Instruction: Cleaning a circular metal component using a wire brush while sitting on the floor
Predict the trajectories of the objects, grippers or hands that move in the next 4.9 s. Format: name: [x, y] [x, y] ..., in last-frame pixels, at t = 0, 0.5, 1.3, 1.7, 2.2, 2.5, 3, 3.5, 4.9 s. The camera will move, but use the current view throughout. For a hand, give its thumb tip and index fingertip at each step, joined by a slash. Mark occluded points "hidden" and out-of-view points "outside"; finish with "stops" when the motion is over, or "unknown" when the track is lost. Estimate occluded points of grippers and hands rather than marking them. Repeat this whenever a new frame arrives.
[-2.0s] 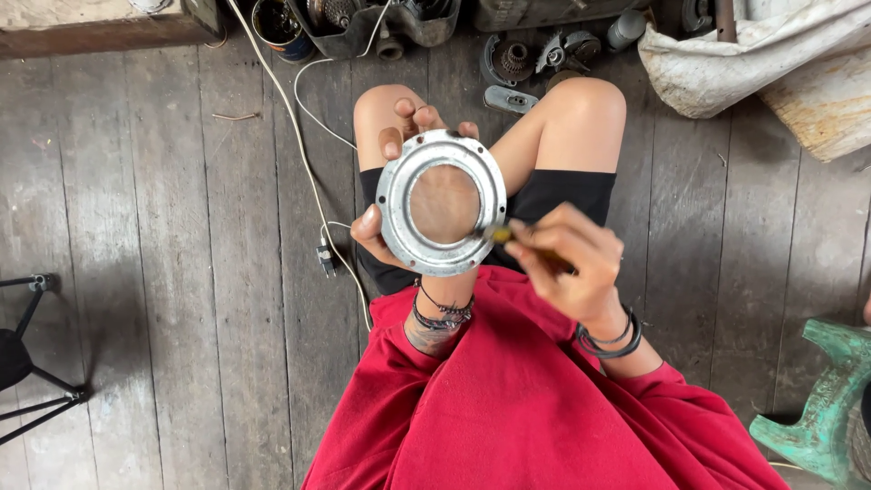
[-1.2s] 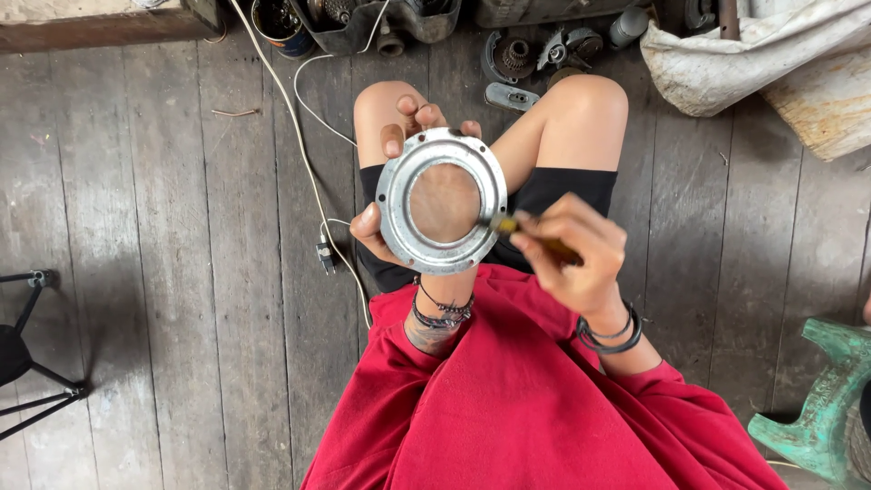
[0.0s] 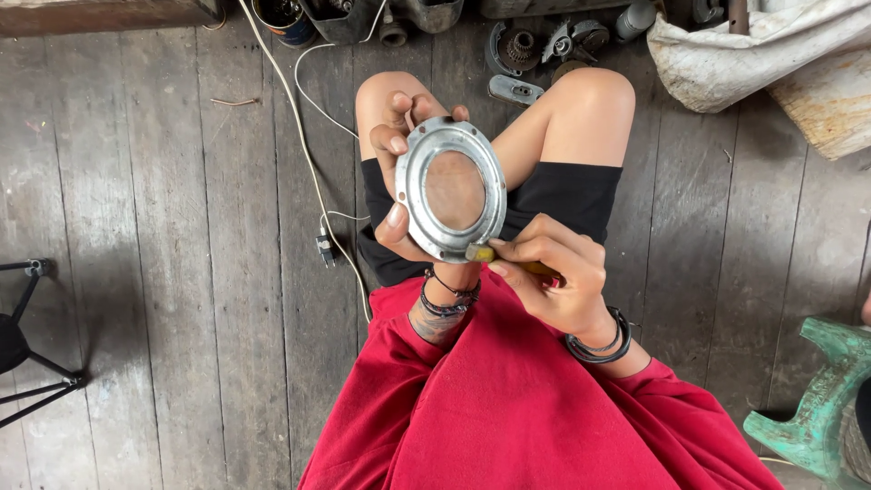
circular metal ring plate: [450, 191] [444, 191] [463, 193] [474, 192] [481, 197] [477, 187] [463, 194] [534, 181] [534, 195]
yellow-handled wire brush: [520, 264] [523, 261] [516, 276] [516, 272] [519, 273] [527, 269] [581, 214] [605, 224] [551, 267]
left hand: [401, 211]/[400, 164] [411, 222]/[398, 176] [425, 218]/[424, 167] [434, 211]/[447, 148] [444, 214]/[449, 163] [433, 188]/[451, 134] [391, 191]/[421, 138] [439, 135]/[507, 75] [465, 292]/[531, 124]
right hand: [490, 254]/[491, 251] [494, 251]/[496, 249] [485, 266]/[487, 263] [483, 264]/[483, 263] [487, 264]/[487, 266] [499, 266]/[507, 264] [557, 221]/[572, 216] [598, 214]/[603, 183] [545, 262]/[546, 247]

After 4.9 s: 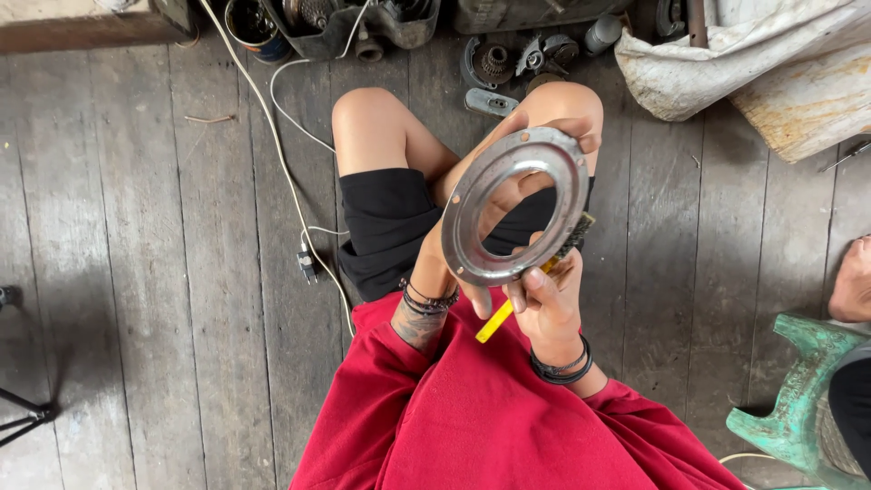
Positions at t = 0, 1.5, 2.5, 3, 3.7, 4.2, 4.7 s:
circular metal ring plate: [516, 207] [514, 268] [510, 264] [507, 263] [511, 230] [512, 229] [519, 225]
yellow-handled wire brush: [536, 276] [592, 230] [593, 215] [581, 230] [539, 302] [533, 303] [545, 286]
left hand: [453, 304]/[509, 140] [475, 377]/[569, 200] [466, 382]/[556, 200] [470, 360]/[560, 190] [512, 347]/[520, 157] [509, 342]/[549, 182] [511, 340]/[545, 154]
right hand: [530, 271]/[530, 257] [539, 266]/[536, 283] [546, 232]/[552, 243] [535, 269]/[519, 277] [522, 276]/[529, 242] [521, 278]/[524, 250] [528, 259]/[530, 232]

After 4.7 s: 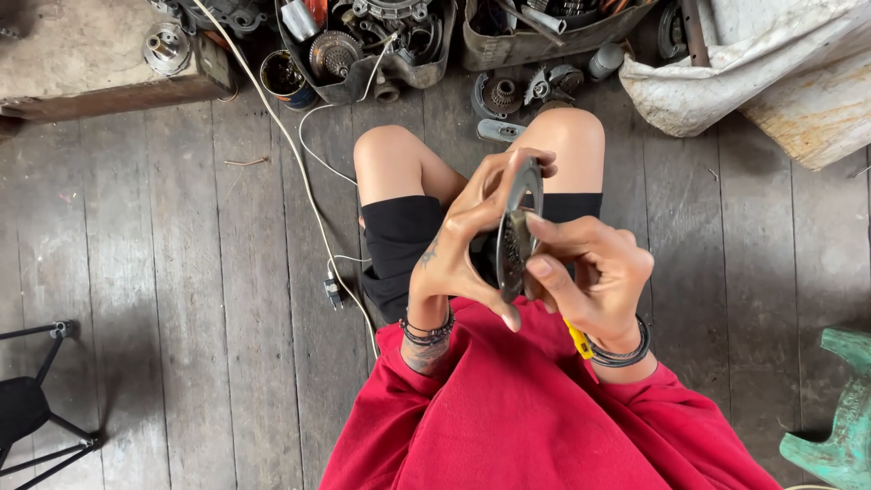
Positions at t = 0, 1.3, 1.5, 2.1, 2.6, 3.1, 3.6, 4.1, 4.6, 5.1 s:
circular metal ring plate: [520, 229] [507, 233] [511, 236] [492, 225] [508, 246] [509, 258] [467, 237] [472, 240] [502, 254] [459, 194]
yellow-handled wire brush: [550, 286] [535, 277] [541, 273] [526, 301] [536, 278] [561, 232] [542, 271] [537, 244] [551, 227] [523, 251]
left hand: [520, 339]/[539, 161] [500, 339]/[535, 161] [504, 335]/[538, 158] [502, 335]/[517, 151] [500, 358]/[538, 188] [510, 355]/[540, 206] [476, 345]/[454, 177] [473, 352]/[459, 186] [503, 346]/[506, 219] [396, 211]/[451, 118]
right hand: [532, 261]/[532, 236] [509, 276]/[519, 258] [519, 269]/[526, 252] [497, 299]/[497, 288] [516, 274]/[517, 269] [540, 221]/[542, 212] [515, 256]/[510, 250] [513, 234]/[515, 224] [535, 221]/[546, 207] [504, 242]/[506, 223]

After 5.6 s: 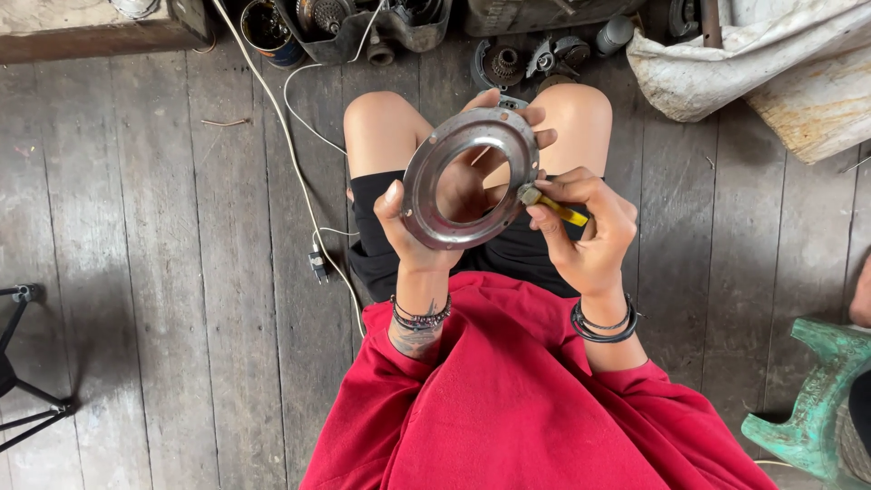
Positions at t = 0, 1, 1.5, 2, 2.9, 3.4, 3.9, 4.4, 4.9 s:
circular metal ring plate: [471, 178] [469, 186] [457, 185] [453, 172] [507, 188] [553, 158] [566, 188] stops
yellow-handled wire brush: [557, 208] [548, 188] [537, 204] [510, 227] [552, 234] [579, 230] [612, 249] stops
left hand: [393, 189]/[458, 142] [408, 199]/[496, 109] [398, 207]/[474, 107] [389, 191]/[452, 88] [426, 186]/[490, 133] [515, 225]/[490, 134] [515, 260]/[510, 162] [510, 262]/[507, 191] [514, 249]/[514, 195]
right hand: [528, 204]/[545, 197] [526, 188]/[541, 191] [506, 206]/[519, 212] [480, 228]/[494, 226] [563, 218]/[522, 199] [576, 226]/[583, 187] [633, 243]/[621, 195] [619, 247]/[616, 203] [624, 247]/[617, 210]

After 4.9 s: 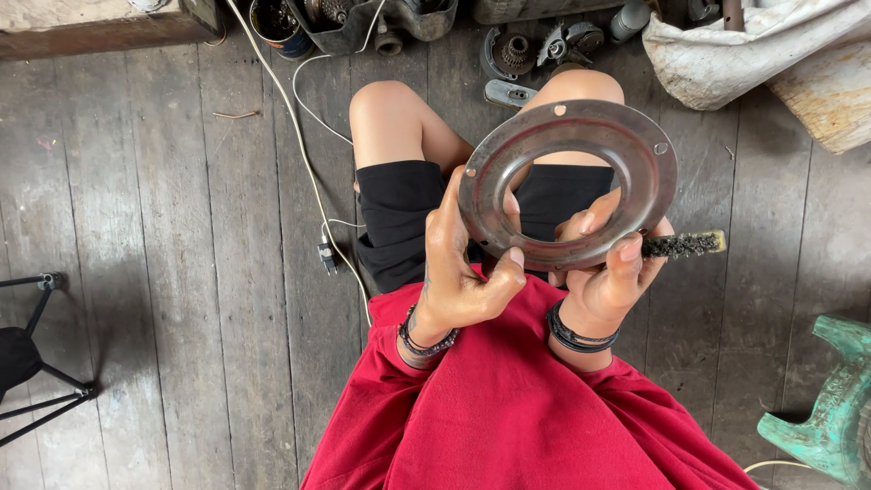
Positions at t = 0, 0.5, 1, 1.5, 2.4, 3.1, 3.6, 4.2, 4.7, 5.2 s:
left hand: [517, 244]/[517, 188] [522, 241]/[525, 190] [517, 254]/[527, 181] [516, 247]/[523, 186] [508, 244]/[514, 189] [512, 246]/[520, 192] [516, 236]/[522, 194] [535, 240]/[514, 196] [501, 261]/[510, 188] [541, 237]/[526, 179]
right hand: [633, 242]/[626, 204] [632, 241]/[629, 207] [636, 242]/[625, 211] [634, 237]/[587, 234] [619, 242]/[601, 213] [626, 236]/[580, 237] [629, 236]/[583, 236] [625, 241]/[649, 185] [626, 234]/[576, 235] [632, 235]/[618, 208]

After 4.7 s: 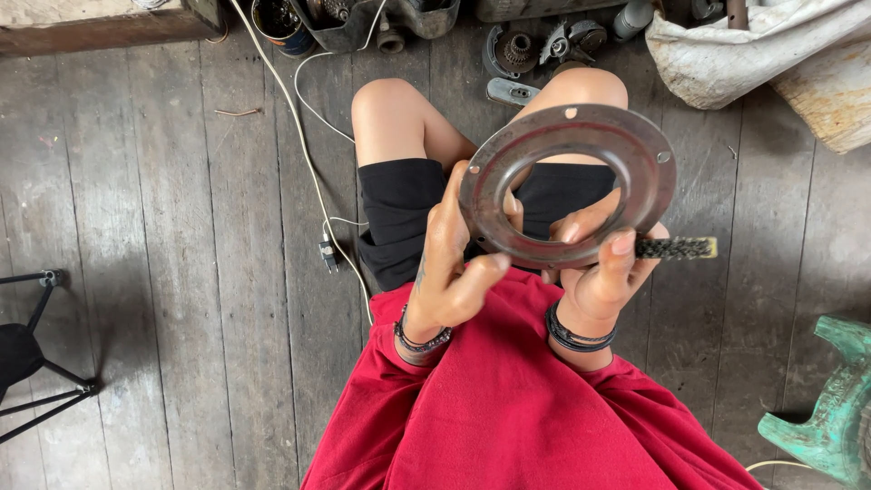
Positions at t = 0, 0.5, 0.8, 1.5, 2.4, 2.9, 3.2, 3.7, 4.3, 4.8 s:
circular metal ring plate: [568, 185] [573, 183] [574, 188] [458, 168] [454, 196] [463, 187] [467, 188] [446, 203] [443, 206] [436, 192]
yellow-handled wire brush: [612, 249] [619, 244] [619, 243] [587, 221] [549, 224] [521, 245] [532, 234] [520, 245] [519, 251] [517, 239]
left hand: [501, 262]/[511, 188] [542, 237]/[527, 178] [525, 253]/[511, 161] [376, 241]/[444, 161] [413, 254]/[445, 133] [414, 239]/[441, 113] [451, 264]/[477, 217] [435, 296]/[402, 171] [422, 207]/[388, 184] [437, 284]/[403, 155]
right hand: [628, 235]/[578, 235] [635, 235]/[620, 208] [639, 230]/[620, 211] [604, 216]/[601, 165] [507, 233]/[503, 231] [493, 249]/[506, 247] [510, 229]/[517, 198] [495, 242]/[499, 229] [493, 247]/[495, 239] [491, 236]/[493, 234]

